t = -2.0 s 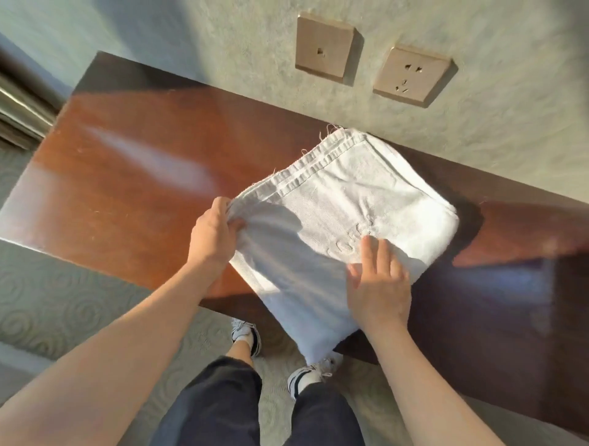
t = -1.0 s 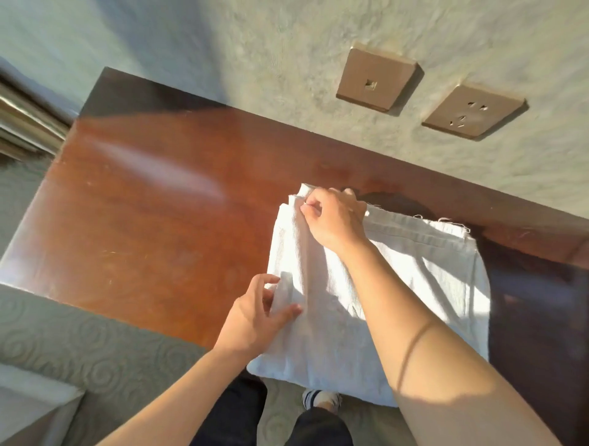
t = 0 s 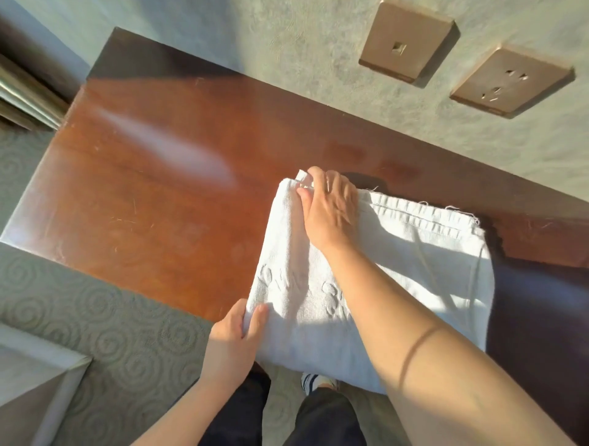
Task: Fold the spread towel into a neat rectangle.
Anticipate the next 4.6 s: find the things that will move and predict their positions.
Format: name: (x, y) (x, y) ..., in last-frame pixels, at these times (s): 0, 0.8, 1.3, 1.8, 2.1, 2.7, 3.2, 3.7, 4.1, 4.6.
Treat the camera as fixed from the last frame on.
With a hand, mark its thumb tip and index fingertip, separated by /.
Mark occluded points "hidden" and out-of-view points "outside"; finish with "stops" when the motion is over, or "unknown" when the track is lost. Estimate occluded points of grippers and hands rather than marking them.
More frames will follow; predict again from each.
white towel with embossed lettering: (373, 285) (393, 262) (420, 252) (420, 252) (418, 246) (408, 249) (391, 246) stops
left hand: (262, 308)/(239, 330) (348, 225)/(348, 188) (381, 257)/(382, 219) (335, 240)/(332, 206) (349, 246)/(336, 216) (355, 253)/(355, 214) (340, 244)/(335, 206) (356, 255)/(361, 220) (360, 274)/(369, 241) (344, 330)/(351, 283)
right hand: (304, 188)/(313, 179) (390, 207)/(400, 178) (460, 223)/(481, 199) (452, 243)/(481, 224) (482, 256)/(486, 252) (522, 246)/(525, 252) (513, 221)/(513, 227) (390, 265)/(405, 232) (380, 288)/(386, 256) (374, 341)/(392, 287)

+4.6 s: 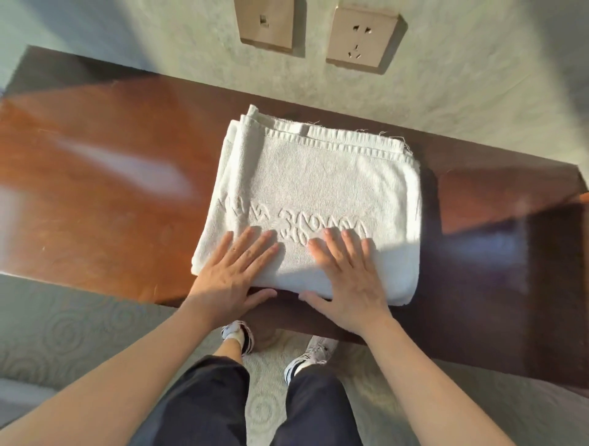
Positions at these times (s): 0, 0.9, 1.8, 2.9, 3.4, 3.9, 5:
white towel with embossed lettering: (315, 210) (325, 169) (322, 147) (326, 133) (325, 137) (256, 141) (85, 81)
left hand: (273, 288)/(275, 244) (296, 131)/(257, 146) (315, 134)/(308, 117) (290, 116)/(291, 93) (291, 115)/(288, 91) (219, 125)/(220, 101) (40, 56)/(55, 42)
right hand: (303, 294)/(315, 242) (384, 166)/(405, 163) (375, 129)/(381, 130) (354, 125)/(362, 103) (378, 131)/(391, 112) (307, 140)/(326, 119) (147, 75)/(170, 71)

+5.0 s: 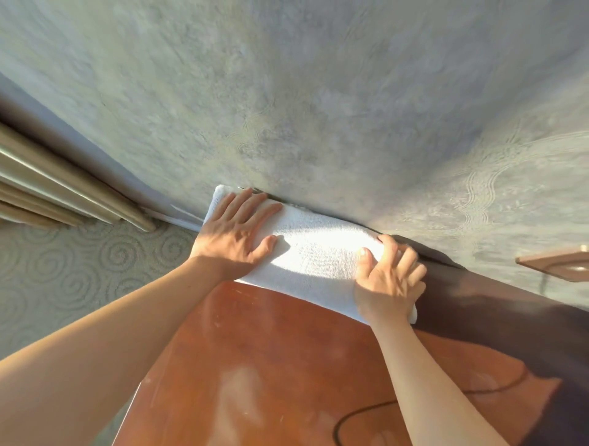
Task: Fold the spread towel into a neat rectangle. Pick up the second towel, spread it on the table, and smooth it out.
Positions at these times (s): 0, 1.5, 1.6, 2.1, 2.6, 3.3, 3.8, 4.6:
white towel with embossed lettering: (308, 257) (343, 285) stops
left hand: (275, 235)/(273, 204) (284, 254)/(281, 211) (302, 264)/(304, 215) outside unknown
right hand: (366, 251)/(382, 242) (367, 280)/(385, 245) (383, 294)/(399, 254) outside unknown

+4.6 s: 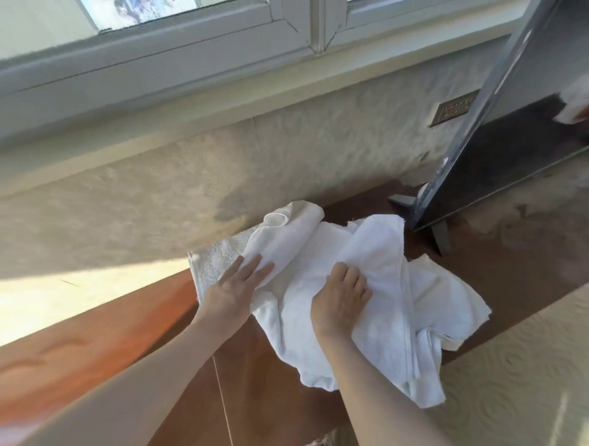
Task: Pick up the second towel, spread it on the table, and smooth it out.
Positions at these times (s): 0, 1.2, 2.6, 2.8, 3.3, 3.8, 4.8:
white towel with worn patch: (327, 285) outside (38, 404) (32, 413) outside (14, 426) (18, 423)
left hand: (240, 293)/(267, 266) outside outside outside outside outside outside
right hand: (332, 294)/(333, 284) outside outside outside outside outside outside

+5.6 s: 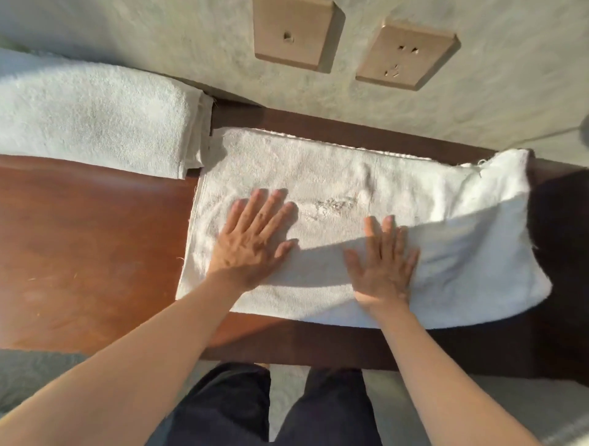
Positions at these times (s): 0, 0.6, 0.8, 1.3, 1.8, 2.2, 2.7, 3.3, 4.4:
white towel with worn patch: (364, 232) (364, 232) (364, 232) (364, 232) (385, 235) (398, 234) (411, 236) (420, 237) (398, 255)
left hand: (287, 237)/(283, 198) (379, 272)/(377, 234) (413, 275)/(411, 241) (503, 274)/(496, 241) (500, 269)/(500, 235) (504, 271)/(502, 240) (500, 274)/(494, 240) (504, 269)/(499, 233) (472, 267)/(460, 232)
right hand: (352, 248)/(376, 218) (430, 247)/(438, 219) (489, 269)/(512, 245) (538, 281)/(552, 281) (553, 280)/(542, 265) (556, 273)/(554, 273) (546, 207)/(544, 225) (530, 245)/(547, 222) (515, 289)/(532, 283)

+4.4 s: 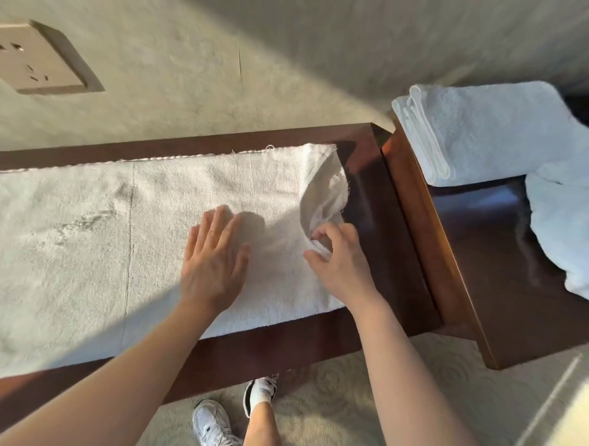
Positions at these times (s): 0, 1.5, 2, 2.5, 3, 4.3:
white towel with worn patch: (131, 256) (137, 246) stops
right hand: (304, 254)/(312, 241) (349, 197)/(350, 209) (346, 253)/(357, 270) (313, 230)/(325, 208) (265, 206)/(267, 176) (287, 259)/(302, 226)

